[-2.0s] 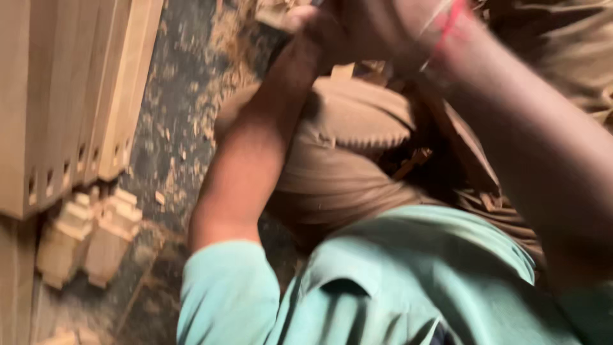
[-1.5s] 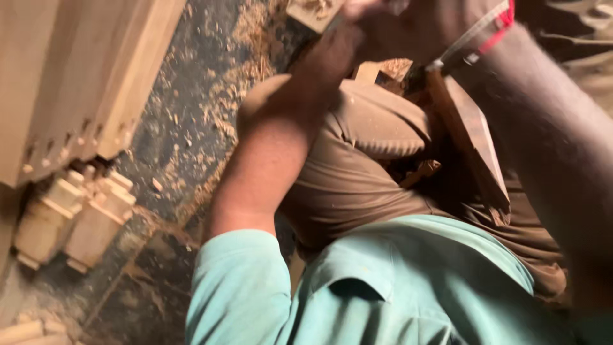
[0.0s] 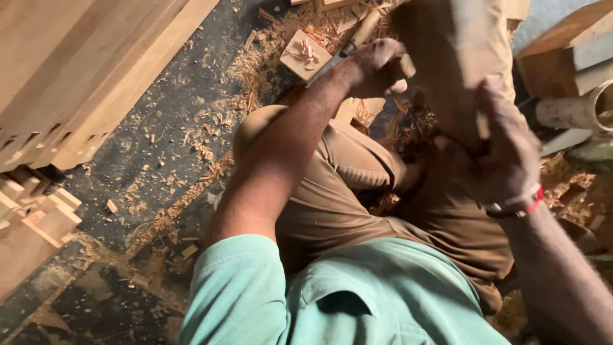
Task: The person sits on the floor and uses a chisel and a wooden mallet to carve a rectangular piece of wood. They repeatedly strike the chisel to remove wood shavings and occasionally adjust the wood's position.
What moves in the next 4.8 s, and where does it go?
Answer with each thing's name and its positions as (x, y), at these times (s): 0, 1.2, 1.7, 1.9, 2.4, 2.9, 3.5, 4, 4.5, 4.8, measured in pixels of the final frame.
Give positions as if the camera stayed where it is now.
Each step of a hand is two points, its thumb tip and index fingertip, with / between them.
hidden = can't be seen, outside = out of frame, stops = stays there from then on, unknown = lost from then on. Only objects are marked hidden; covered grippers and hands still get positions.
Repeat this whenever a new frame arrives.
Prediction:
wooden-handled chisel: (402, 67) (334, 20) hidden hidden hidden (402, 79) (364, 77) (350, 72) (345, 47) (327, 37)
flat wooden mallet: (455, 67) (505, 195) (505, 195) (505, 195) (505, 195) (415, 155) (437, 84) (499, 69) (450, 118) (446, 105)
left hand: (407, 81)/(396, 78) (376, 45)/(359, 35) (353, 84)/(347, 77) (340, 84)/(336, 77) (336, 75)/(334, 66) (397, 105)/(396, 86) (388, 87)/(386, 72) (367, 91)/(363, 78) (369, 74)/(365, 59) (358, 58)/(354, 50)
right hand: (447, 143)/(496, 88) (409, 167)/(422, 134) (325, 48)/(336, 13) (323, 83)/(343, 2) (309, 69)/(330, 37) (408, 187)/(427, 148) (440, 163)/(466, 114) (436, 164)/(487, 100) (411, 179)/(440, 131) (421, 162)/(426, 141)

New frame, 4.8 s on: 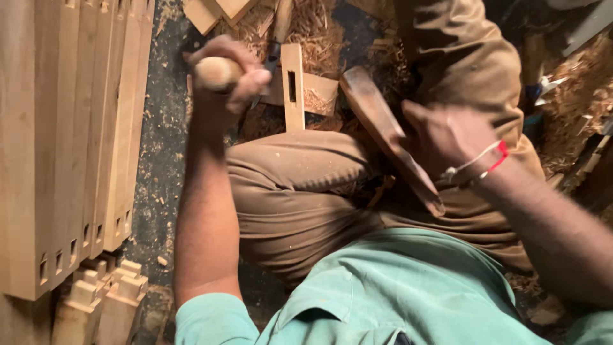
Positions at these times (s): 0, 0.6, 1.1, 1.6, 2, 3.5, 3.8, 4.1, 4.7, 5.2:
wooden-handled chisel: (218, 75) hidden hidden hidden hidden hidden (263, 65) (396, 47) (449, 34) (445, 40)
long wooden piece with a mortise slot: (293, 96) (293, 96) (293, 96) (293, 96) (293, 96) (293, 96) (293, 96) (293, 96) (314, 61) (307, 63)
left hand: (262, 75)/(252, 71) (283, 77)/(273, 66) (283, 84)/(274, 72) (278, 84)/(268, 71) (269, 58)/(257, 44) (328, 73)/(324, 52) (320, 78)/(309, 56) (225, 193)/(183, 181) (304, 228)/(296, 217) (304, 228)/(297, 221)
right hand: (395, 135)/(397, 106) (178, 141)/(186, 76) (194, 149)/(202, 87) (172, 177)/(191, 99) (193, 104)/(207, 50) unknown

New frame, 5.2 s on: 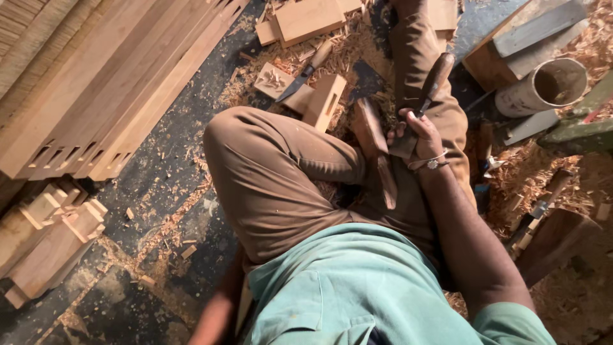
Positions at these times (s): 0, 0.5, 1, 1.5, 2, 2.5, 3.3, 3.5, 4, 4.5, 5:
wooden-handled chisel: (425, 102) (423, 101) (419, 98) (422, 101) (335, 70) (382, 95) (378, 115) (380, 115) (391, 122) (381, 119) (381, 100)
flat wooden mallet: (374, 147) (374, 147) (374, 147) (374, 147) (374, 147) (369, 160) (399, 153) (421, 145) (436, 153) (412, 125) (417, 111)
long wooden piece with a mortise slot: (324, 105) (327, 109) (331, 110) (330, 111) (315, 119) stops
left hand: (272, 237)/(268, 230) (266, 228)/(263, 224) (269, 225)/(266, 224) (255, 215)/(252, 217) (340, 78)/(345, 59) (385, 116)/(380, 91) (380, 126)/(371, 122) (376, 126)/(368, 123) (378, 127)/(368, 132) (393, 121)/(395, 122) (379, 117)/(376, 107)
right hand: (412, 113)/(403, 111) (408, 116)/(400, 114) (405, 118)/(397, 117) (409, 119)/(399, 118) (341, 119)/(342, 105) (361, 179)/(382, 135) (393, 150)/(402, 115) (407, 158)/(420, 113) (409, 182)/(426, 136) (399, 161)/(409, 116) (400, 149)/(413, 101)

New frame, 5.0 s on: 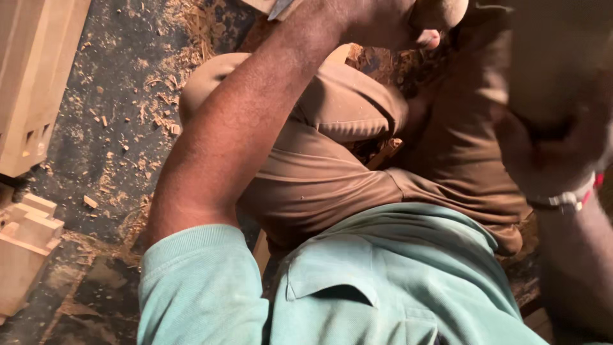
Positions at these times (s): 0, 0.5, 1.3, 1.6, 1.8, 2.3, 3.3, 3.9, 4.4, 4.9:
wooden-handled chisel: (441, 11) (432, 3) outside outside outside outside outside (371, 3) (377, 7) (328, 14)
flat wooden mallet: (556, 62) (601, 80) outside outside outside (493, 38) outside outside outside outside
left hand: (435, 42)/(428, 22) outside (419, 23)/(428, 7) (405, 31)/(400, 14) (400, 28)/(402, 7) outside (392, 15)/outside outside (395, 19)/(366, 15) (373, 30)/(369, 12)
right hand: (493, 114)/(567, 51) (509, 130)/outside (487, 107)/(586, 39) (466, 98)/(523, 22) (503, 110)/outside (458, 119)/(508, 53) (478, 102)/(584, 27) (457, 84)/(499, 14) (462, 87)/(530, 18) (457, 92)/(495, 24)

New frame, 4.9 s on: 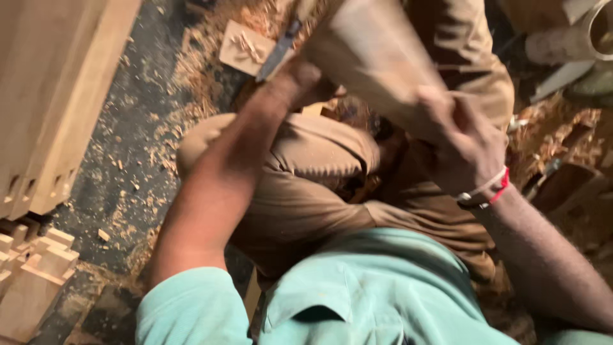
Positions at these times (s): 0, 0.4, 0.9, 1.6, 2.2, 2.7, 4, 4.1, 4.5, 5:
wooden-handled chisel: (308, 73) (334, 62) (292, 37) (323, 49) (315, 46) (325, 54) (347, 59) (350, 64) (356, 68) (349, 29)
flat wooden mallet: (378, 62) (389, 57) (383, 135) (388, 143) (440, 80) (406, 34) (400, 46) (395, 44) (401, 46) (441, 36)
left hand: (348, 84)/(344, 70) (352, 58)/(340, 53) (341, 42)/(296, 15) (364, 55)/(338, 56) (354, 55)/(335, 53) (354, 71)/(341, 53) (380, 76)/(362, 56) (381, 79)/(363, 57) (375, 79)/(366, 63) (374, 43)/(361, 39)
right hand: (415, 140)/(429, 92) (411, 142)/(440, 83) (381, 157)/(386, 125) (380, 156)/(383, 125) (416, 148)/(464, 81) (432, 100)/outside (432, 134)/(460, 60) (432, 128)/(462, 48) (446, 135)/(466, 58) (447, 135)/(482, 58)

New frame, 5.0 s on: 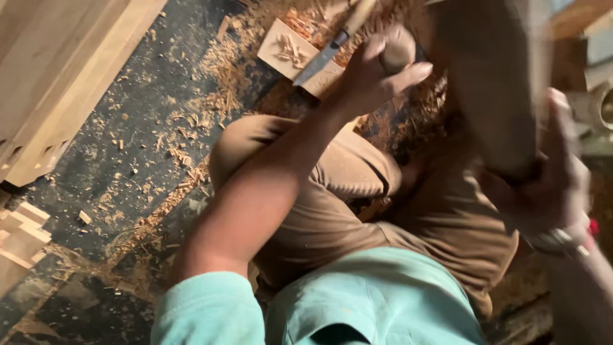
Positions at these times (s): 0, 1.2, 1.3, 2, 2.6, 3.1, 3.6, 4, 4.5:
wooden-handled chisel: (396, 53) (376, 86) (374, 87) (382, 86) (387, 86) (390, 82) (395, 77) (400, 72) (399, 80)
flat wooden mallet: (493, 81) (554, 117) (547, 121) (461, 121) (483, 128) (437, 109) (515, 168) (517, 133) (443, 115)
left hand: (419, 72)/(404, 65) (419, 95)/(390, 93) (418, 96)/(389, 94) (378, 94)/(381, 75) (400, 102)/(397, 72) (408, 102)/(407, 70) unknown
right hand: (477, 175)/(531, 111) (505, 219)/(514, 210) (504, 224)/(511, 217) (467, 172)/(479, 153) (469, 176)/(485, 144) (469, 177)/(478, 135) (477, 209)/(498, 166) (471, 196)/(493, 153) (470, 175)/(493, 130)

